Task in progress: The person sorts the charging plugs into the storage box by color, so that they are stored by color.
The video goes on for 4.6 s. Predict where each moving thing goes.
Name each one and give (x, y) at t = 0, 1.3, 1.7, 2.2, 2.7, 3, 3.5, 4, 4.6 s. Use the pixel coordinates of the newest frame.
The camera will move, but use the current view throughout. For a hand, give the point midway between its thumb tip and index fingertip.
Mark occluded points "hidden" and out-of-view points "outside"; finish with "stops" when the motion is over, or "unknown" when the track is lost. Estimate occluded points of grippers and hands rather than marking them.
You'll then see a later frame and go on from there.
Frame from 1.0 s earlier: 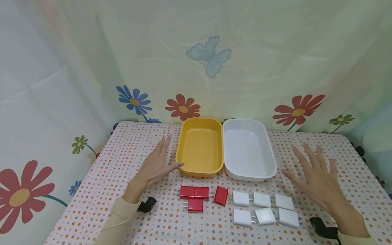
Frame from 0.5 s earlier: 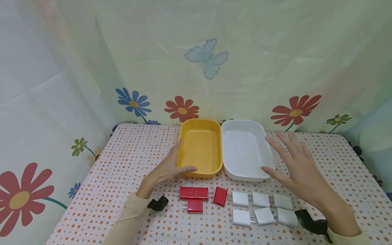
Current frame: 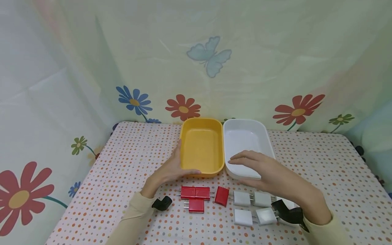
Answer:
red charging plug: (222, 196) (221, 199) (220, 199) (220, 190) (210, 155) (205, 148) (203, 154) (203, 159) (205, 160)
right hand: (242, 174) (228, 199) (227, 200) (226, 194) (216, 159) (211, 152) (209, 157) (210, 160) (214, 161)

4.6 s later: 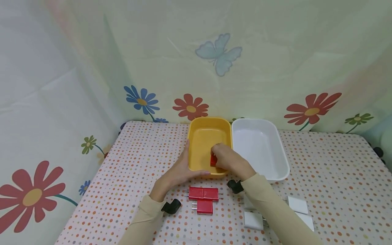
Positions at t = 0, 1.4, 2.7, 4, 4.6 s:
red charging plug: (211, 193) (211, 193) (215, 195) (220, 198) (216, 144)
right hand: (222, 161) (216, 180) (222, 198) (223, 202) (223, 149)

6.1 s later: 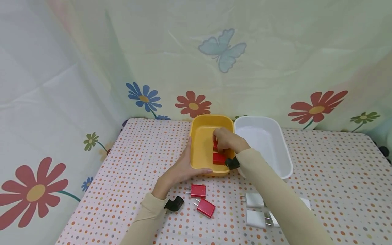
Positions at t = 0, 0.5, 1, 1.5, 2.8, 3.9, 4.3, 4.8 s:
red charging plug: (206, 208) (206, 208) (206, 208) (206, 208) (205, 207) (205, 208) (215, 197) (210, 145)
right hand: (225, 147) (225, 148) (223, 142) (217, 150) (212, 209) (213, 210) (219, 200) (217, 148)

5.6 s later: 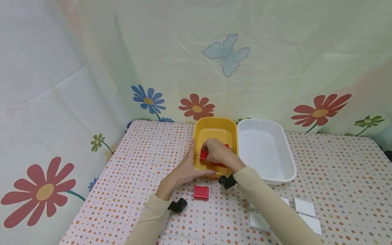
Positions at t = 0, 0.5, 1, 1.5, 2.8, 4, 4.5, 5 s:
red charging plug: (202, 193) (202, 193) (202, 193) (202, 193) (206, 201) (208, 202) (221, 173) (208, 143)
right hand: (212, 158) (209, 160) (211, 155) (212, 172) (216, 202) (217, 205) (225, 175) (215, 145)

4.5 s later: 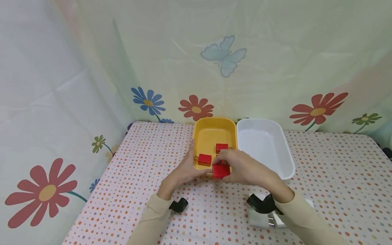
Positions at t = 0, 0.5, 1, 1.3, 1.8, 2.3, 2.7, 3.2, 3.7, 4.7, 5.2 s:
red charging plug: (220, 171) (207, 143) (204, 145) (203, 146) (203, 147) (206, 149) stops
white charging plug: (258, 219) (258, 219) (258, 219) (258, 219) (258, 219) (258, 219) (258, 219) (258, 219) (257, 219) (267, 191) (279, 151)
right hand: (224, 173) (214, 145) (213, 146) (212, 147) (211, 148) (214, 146) (229, 169) (255, 215) (258, 223) (264, 193) (280, 154)

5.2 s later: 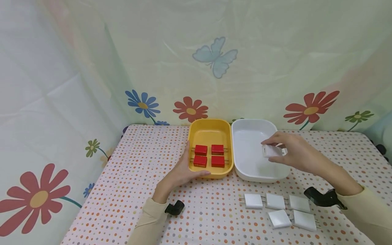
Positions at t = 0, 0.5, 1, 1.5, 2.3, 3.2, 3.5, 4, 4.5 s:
white charging plug: (272, 151) (264, 157) (261, 160) (262, 160) (266, 160) (266, 160) (266, 160) (266, 160) hidden
white charging plug: (254, 201) (254, 201) (254, 201) (254, 201) (254, 201) (253, 201) (251, 201) (251, 200) (260, 167)
right hand: (274, 154) (269, 158) (268, 161) (270, 162) (268, 159) (257, 206) (255, 204) (256, 204) (261, 169)

